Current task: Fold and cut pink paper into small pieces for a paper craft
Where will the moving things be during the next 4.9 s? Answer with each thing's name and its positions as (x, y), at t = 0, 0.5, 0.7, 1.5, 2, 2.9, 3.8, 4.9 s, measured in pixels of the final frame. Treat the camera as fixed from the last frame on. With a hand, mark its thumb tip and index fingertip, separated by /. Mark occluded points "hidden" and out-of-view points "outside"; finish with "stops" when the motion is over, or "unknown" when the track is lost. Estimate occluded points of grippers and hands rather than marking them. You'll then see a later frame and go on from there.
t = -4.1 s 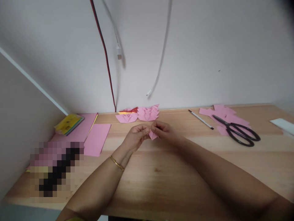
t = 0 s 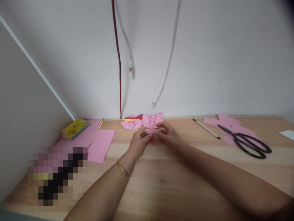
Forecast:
small folded pink paper piece: (152, 132) (153, 136) (152, 138) (153, 133) (152, 133) (154, 130) (152, 134) (153, 132)
left hand: (154, 135)/(152, 134) (154, 134)/(154, 133) (153, 134)/(153, 138) (155, 135)/(153, 137) (156, 136)/(154, 138) (154, 135)/(154, 137) (147, 130)/(145, 131) (154, 136)/(155, 134)
right hand: (155, 133)/(155, 128) (155, 133)/(155, 136) (153, 135)/(155, 138) (158, 129)/(158, 135) (155, 136)/(157, 136) (154, 135)/(156, 135) (154, 139)/(151, 136) (155, 136)/(157, 137)

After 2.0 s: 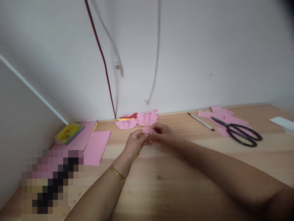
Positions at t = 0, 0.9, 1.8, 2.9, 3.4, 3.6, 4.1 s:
left hand: (151, 134)/(149, 136) (149, 133)/(148, 135) (141, 129)/(139, 129) (149, 134)/(149, 132) (141, 128)/(141, 131) (141, 128)/(139, 130) (146, 132)/(144, 130)
right hand: (149, 134)/(152, 134) (149, 133)/(151, 133) (149, 137)/(145, 134) (149, 133)/(152, 135) (153, 127)/(154, 130) (153, 127)/(154, 130) (151, 130)/(153, 134)

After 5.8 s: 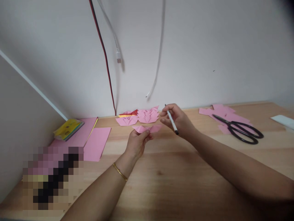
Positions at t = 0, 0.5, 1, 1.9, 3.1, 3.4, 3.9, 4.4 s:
white pen with black ends: (171, 120) (165, 129) (172, 141) (169, 141) stops
right hand: (160, 123)/(164, 113) (156, 129)/(157, 124) (162, 132)/(152, 124) (154, 135)/(152, 132) stops

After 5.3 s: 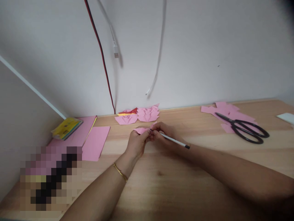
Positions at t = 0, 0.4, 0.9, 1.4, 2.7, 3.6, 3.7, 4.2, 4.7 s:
white pen with black ends: (171, 139) (171, 139) (171, 139) (170, 139) (171, 138) (175, 124) (175, 120) (188, 117) (202, 114)
right hand: (155, 133)/(152, 131) (155, 132)/(152, 131) (154, 133)/(152, 132) (154, 133)/(152, 131) (155, 132)/(153, 132) (167, 117)/(162, 115) (171, 113)/(165, 111) (172, 112)/(168, 112) (158, 130)/(157, 133)

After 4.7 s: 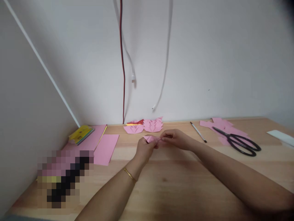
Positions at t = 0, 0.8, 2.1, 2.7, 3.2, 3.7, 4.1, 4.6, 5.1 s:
small folded pink paper piece: (153, 139) (136, 127) hidden hidden hidden hidden hidden hidden hidden
left hand: (159, 140)/(159, 141) (151, 134)/(149, 138) (165, 147)/(161, 151) (119, 150)/(110, 144) (115, 148)/(110, 150) (111, 144)/(111, 147) (109, 142)/(108, 147) (110, 143)/(109, 149) (115, 145)/(111, 144)
right hand: (163, 138)/(163, 142) (144, 127)/(144, 129) (192, 134)/(192, 136) (194, 134)/(195, 132) stops

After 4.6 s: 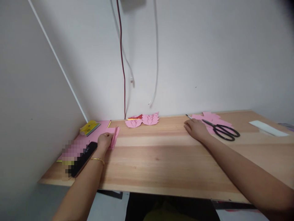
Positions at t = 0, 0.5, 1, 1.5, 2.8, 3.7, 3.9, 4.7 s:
pink rectangular paper sheet: (112, 135) (112, 134) (113, 134) (126, 123) (154, 124) (144, 119) (146, 121) (147, 118)
left hand: (114, 133)/(113, 139) (118, 135)/(114, 135) (117, 134)/(115, 136) (119, 122)/(118, 125) (149, 133)/(150, 132) (140, 123)/(142, 119) (143, 125)/(146, 121) (147, 127)/(146, 121)
right hand: (185, 125)/(185, 124) (185, 124)/(186, 124) (185, 125)/(185, 124) (181, 122)/(181, 119) (160, 125)/(161, 124) (160, 132)/(155, 126) (158, 132)/(157, 131) (156, 131)/(157, 128)

